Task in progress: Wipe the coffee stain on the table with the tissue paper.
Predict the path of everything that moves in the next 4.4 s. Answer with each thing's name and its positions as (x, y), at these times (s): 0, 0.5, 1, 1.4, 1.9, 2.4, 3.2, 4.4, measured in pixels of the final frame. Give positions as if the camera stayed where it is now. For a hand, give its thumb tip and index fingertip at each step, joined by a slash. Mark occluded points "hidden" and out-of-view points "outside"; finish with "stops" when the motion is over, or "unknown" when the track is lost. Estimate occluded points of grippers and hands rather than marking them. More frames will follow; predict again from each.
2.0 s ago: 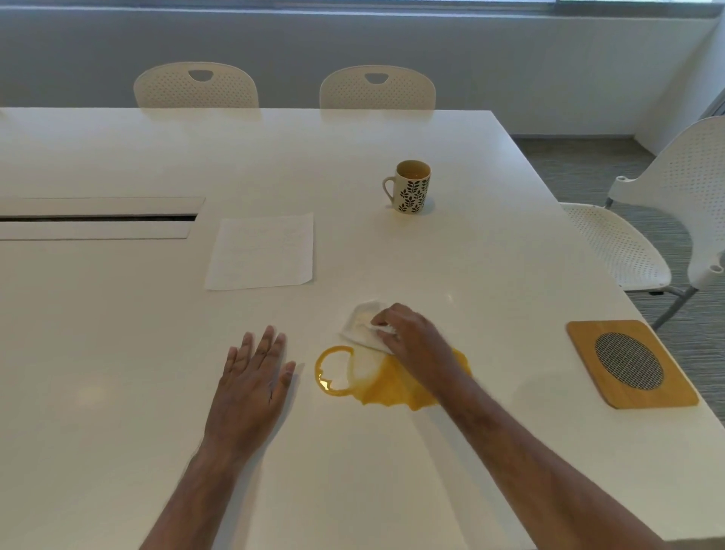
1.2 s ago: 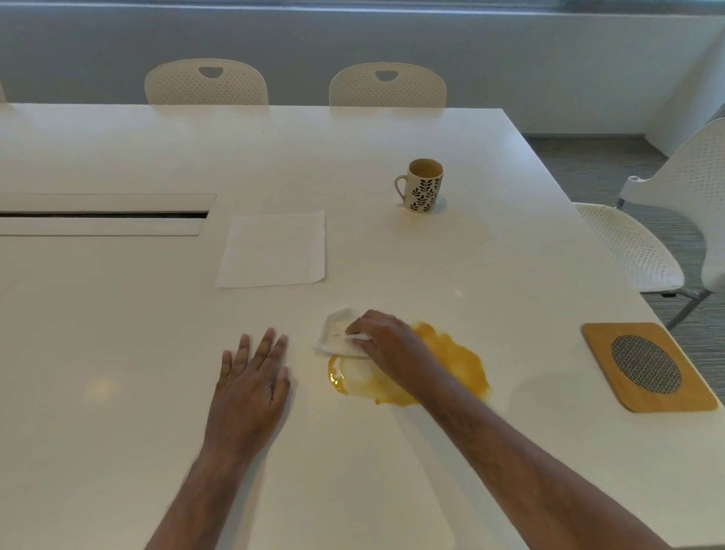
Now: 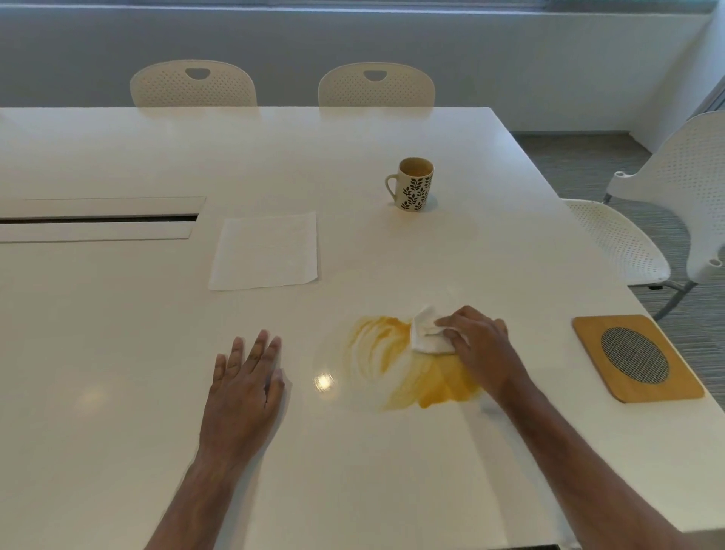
white tissue, heavily coffee-stained: (431, 332) (446, 376) (471, 404) (450, 324) (401, 366) (369, 339) (366, 368) (458, 304)
right hand: (449, 334)/(434, 327) (467, 373)/(449, 370) (487, 396)/(472, 397) (469, 327)/(464, 317) (426, 381)/(413, 376) (389, 351)/(377, 339) (394, 367)/(374, 364) (465, 328)/(460, 310)

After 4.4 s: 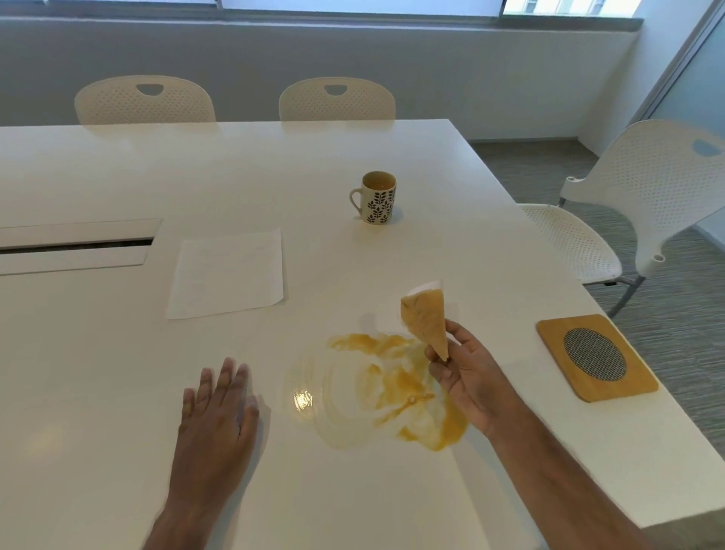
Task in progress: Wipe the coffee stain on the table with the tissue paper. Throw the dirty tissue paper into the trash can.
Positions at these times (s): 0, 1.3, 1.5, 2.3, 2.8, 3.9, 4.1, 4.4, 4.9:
white tissue, heavily coffee-stained: (426, 318) (596, 342) (645, 351) outside outside hidden hidden hidden hidden
left hand: (248, 402)/(243, 366) (431, 349)/(421, 311) (495, 349)/(482, 312) (700, 394)/(694, 359) outside outside outside/(707, 382) (671, 391)/(646, 349) (561, 357)/(530, 318)
right hand: (434, 342)/(429, 324) (570, 360)/(571, 340) (621, 366)/(625, 352) outside outside outside outside (700, 395)/(696, 365) (575, 360)/(577, 324)

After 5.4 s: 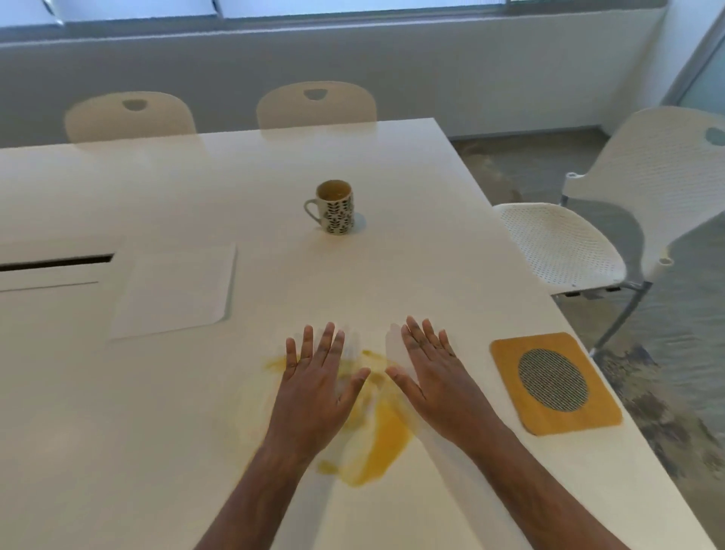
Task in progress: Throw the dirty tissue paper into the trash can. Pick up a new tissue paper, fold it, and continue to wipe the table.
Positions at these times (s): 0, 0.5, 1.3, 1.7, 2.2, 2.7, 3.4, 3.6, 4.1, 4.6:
white tissue paper sheet: (177, 291) (177, 291) (195, 291) (195, 291) (203, 278) (223, 302) (227, 316) (232, 329) (246, 355) (250, 339)
left hand: (364, 372)/(339, 328) (245, 355)/(230, 321) (139, 291)/(119, 289) (134, 287)/(130, 289) (133, 293)/(124, 295) (130, 303)/(126, 303) (144, 305)/(124, 300) (135, 302)/(126, 295) (170, 309)/(157, 294) (213, 341)/(220, 340)
right hand: (391, 368)/(405, 323) (294, 334)/(305, 309) (217, 272)/(239, 266) (221, 278)/(228, 277) (241, 269)/(233, 262) (268, 271)/(245, 268) (276, 265)/(253, 268) (238, 252)/(237, 267) (214, 326)/(222, 328) (240, 313)/(244, 314)

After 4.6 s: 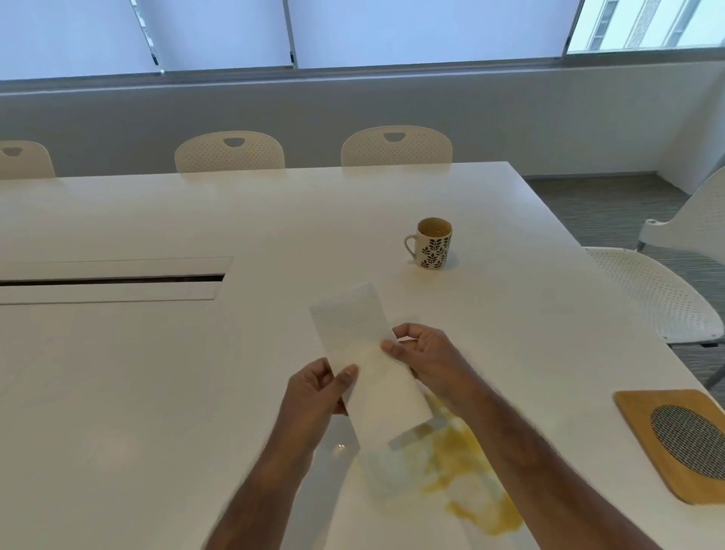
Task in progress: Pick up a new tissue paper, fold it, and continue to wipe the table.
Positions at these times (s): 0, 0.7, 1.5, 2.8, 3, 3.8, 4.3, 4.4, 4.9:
white tissue paper sheet: (369, 366) (379, 389) (414, 362) (353, 472) (379, 402) (398, 381) (383, 465) (405, 426) (410, 435)
left hand: (355, 367)/(357, 366) (332, 356)/(359, 367) (340, 384)/(337, 364) (292, 423)/(289, 391) stops
right hand: (381, 341)/(381, 342) (407, 357)/(392, 349) (429, 365)/(424, 364) (380, 471)/(346, 469) (406, 410)/(365, 397) (413, 390)/(382, 378) (415, 466)/(376, 471) (434, 434)/(396, 427) (445, 442)/(396, 434)

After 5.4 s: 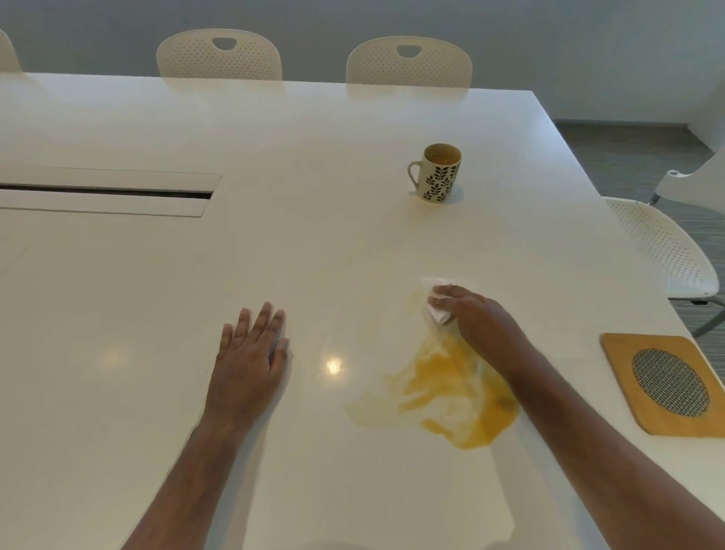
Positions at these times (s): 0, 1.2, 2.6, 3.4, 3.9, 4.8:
white tissue paper sheet: (441, 302) (470, 299) (430, 324) (406, 302) (392, 350) (440, 284)
right hand: (456, 316)/(431, 305) (508, 291)/(482, 291) (437, 323)/(425, 324) (430, 304)/(405, 304) (391, 386)/(383, 364) (438, 286)/(431, 285)

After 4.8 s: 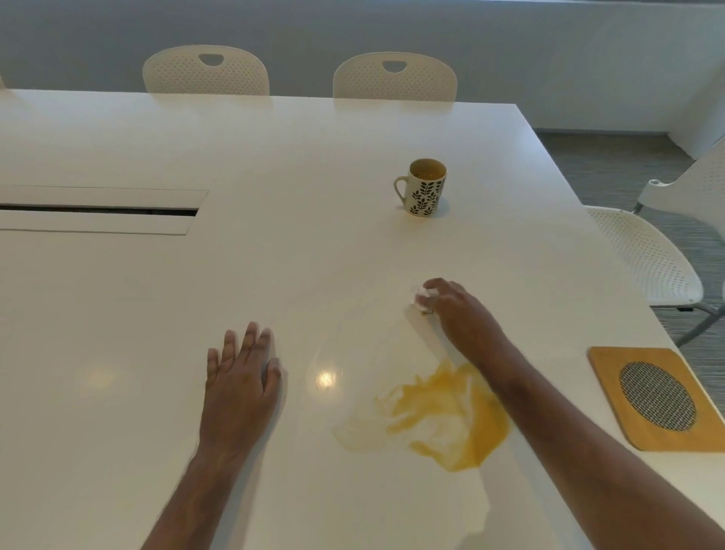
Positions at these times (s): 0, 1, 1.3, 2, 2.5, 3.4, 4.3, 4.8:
white tissue paper sheet: (427, 301) (356, 386) (375, 301) (363, 352) (366, 447) (441, 352) (411, 342) (477, 322)
right hand: (424, 303)/(419, 301) (359, 407)/(339, 395) (394, 309)/(373, 311) (379, 351)/(358, 350) (375, 464)/(357, 461) (445, 362)/(431, 358) (424, 350)/(407, 352) (488, 323)/(473, 324)

